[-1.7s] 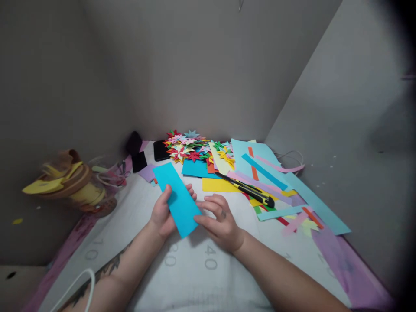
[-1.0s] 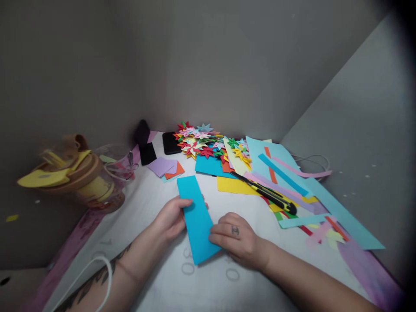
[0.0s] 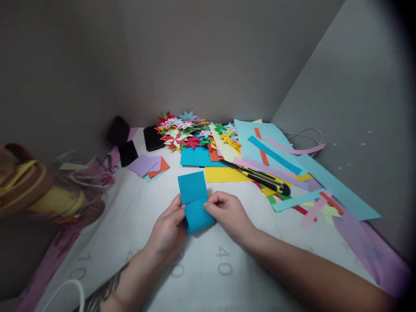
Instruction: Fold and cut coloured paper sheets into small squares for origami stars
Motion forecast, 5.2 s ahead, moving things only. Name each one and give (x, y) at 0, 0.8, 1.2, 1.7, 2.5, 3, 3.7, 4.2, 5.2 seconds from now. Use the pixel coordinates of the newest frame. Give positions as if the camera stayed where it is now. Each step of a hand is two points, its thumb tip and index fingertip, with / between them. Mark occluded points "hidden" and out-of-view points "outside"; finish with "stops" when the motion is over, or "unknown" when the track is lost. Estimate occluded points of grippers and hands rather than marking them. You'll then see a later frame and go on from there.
blue paper strip: (196, 203) (198, 201) (198, 201) (200, 204) (200, 195) (203, 193) (194, 209) (201, 211) (197, 215)
left hand: (193, 204)/(195, 190) (198, 212)/(195, 211) (198, 212)/(196, 212) (195, 208)/(193, 216) (190, 203)/(193, 207) (192, 214)/(196, 213) (197, 213)/(195, 198) (196, 213)/(194, 217) (201, 219)/(195, 218)
right hand: (205, 204)/(211, 209) (207, 203)/(215, 206) (207, 202)/(212, 196) (208, 199)/(214, 209) (215, 203)/(208, 198) (214, 199)/(219, 206) (213, 213)/(214, 223) (213, 209)/(215, 195) (210, 210)/(202, 202)

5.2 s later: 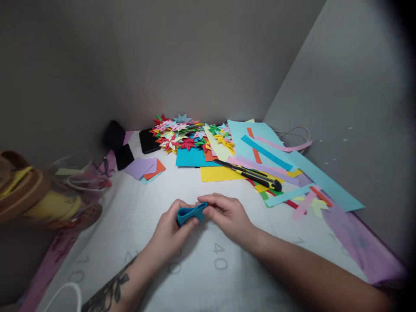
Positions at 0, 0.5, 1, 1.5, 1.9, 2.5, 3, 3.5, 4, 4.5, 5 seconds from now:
blue paper strip: (192, 213) (188, 212) (189, 213) (190, 211) (192, 215) (195, 220) (195, 220) (197, 215) (198, 213) (196, 209) (188, 204)
left hand: (196, 217)/(190, 217) (196, 215)/(190, 213) (196, 217)/(189, 218) (185, 206)/(183, 199) (187, 207)/(188, 202) (191, 211)/(193, 205) (190, 209)/(193, 206) (190, 210)/(191, 203) (186, 208)/(188, 203) (188, 209)/(184, 200) (189, 207)/(188, 207)
right hand: (204, 208)/(196, 201) (202, 209)/(192, 192) (199, 210)/(196, 209) (198, 216)/(205, 218) (203, 213)/(200, 201) (202, 208)/(206, 212) (200, 208)/(205, 204) (205, 204)/(203, 205) (206, 202)/(200, 202) (204, 202)/(204, 206) (202, 206)/(206, 208)

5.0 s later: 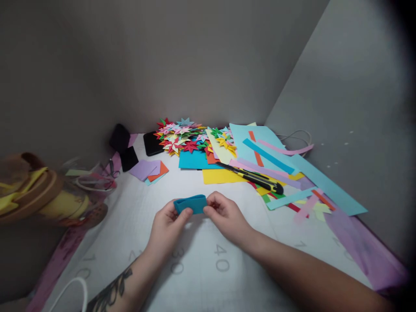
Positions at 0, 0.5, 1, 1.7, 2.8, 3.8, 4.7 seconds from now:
blue paper strip: (191, 205) (191, 206) (192, 209) (196, 210) (194, 209) (196, 211) (199, 213)
left hand: (191, 208)/(190, 208) (189, 207)/(189, 210) (194, 211)/(192, 209) (192, 211)/(195, 207) (192, 210)/(189, 217) (192, 211)/(187, 219) (191, 207)/(197, 211)
right hand: (205, 207)/(209, 209) (206, 211)/(206, 213) (204, 218)/(204, 211) (203, 213)/(207, 206) (203, 209)/(202, 196) (207, 203)/(205, 194) (209, 203)/(204, 198)

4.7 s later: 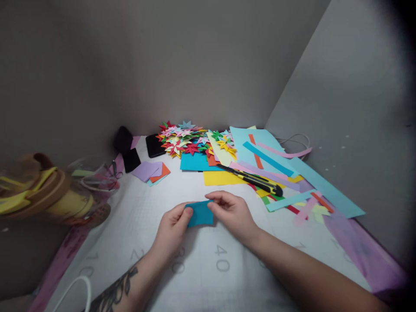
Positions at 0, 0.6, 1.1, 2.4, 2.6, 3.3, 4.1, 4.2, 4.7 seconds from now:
blue paper strip: (200, 213) (202, 209) (198, 205) (197, 210) (196, 209) (200, 211) (198, 214) (199, 211) (202, 206)
left hand: (192, 207)/(198, 211) (197, 215)/(198, 210) (195, 212)/(195, 208) (189, 213)/(185, 220) (190, 213)/(185, 220) (192, 212)/(189, 217) (190, 206)/(189, 214) (191, 208)/(189, 216) (194, 214)/(195, 204)
right hand: (210, 204)/(205, 199) (211, 201)/(210, 191) (209, 210)/(203, 195) (208, 207)/(196, 195) (209, 206)/(196, 195) (212, 204)/(206, 194) (210, 209)/(206, 202) (212, 207)/(208, 201) (214, 203)/(212, 196)

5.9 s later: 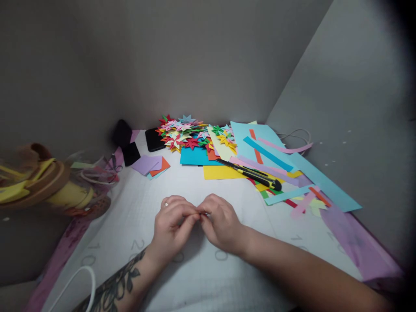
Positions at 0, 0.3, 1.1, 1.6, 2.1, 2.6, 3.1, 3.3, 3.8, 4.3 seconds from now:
blue paper strip: (199, 214) (195, 207) (172, 190) (175, 193) (179, 195) (191, 203) (191, 200) (192, 201) (196, 201) (196, 201)
left hand: (195, 212)/(198, 217) (188, 203)/(189, 209) (166, 184)/(164, 188) (167, 187)/(165, 189) (166, 184)/(165, 189) (186, 200)/(188, 195) (192, 204)/(197, 203) (191, 204)/(196, 204) (192, 206)/(196, 205) (191, 203)/(193, 198)

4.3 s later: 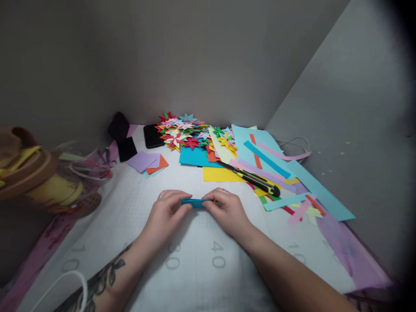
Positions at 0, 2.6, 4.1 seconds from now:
blue paper strip: (196, 203) (211, 188) (199, 198)
right hand: (205, 200)/(203, 204) (223, 182)/(223, 186) (210, 194)/(220, 203)

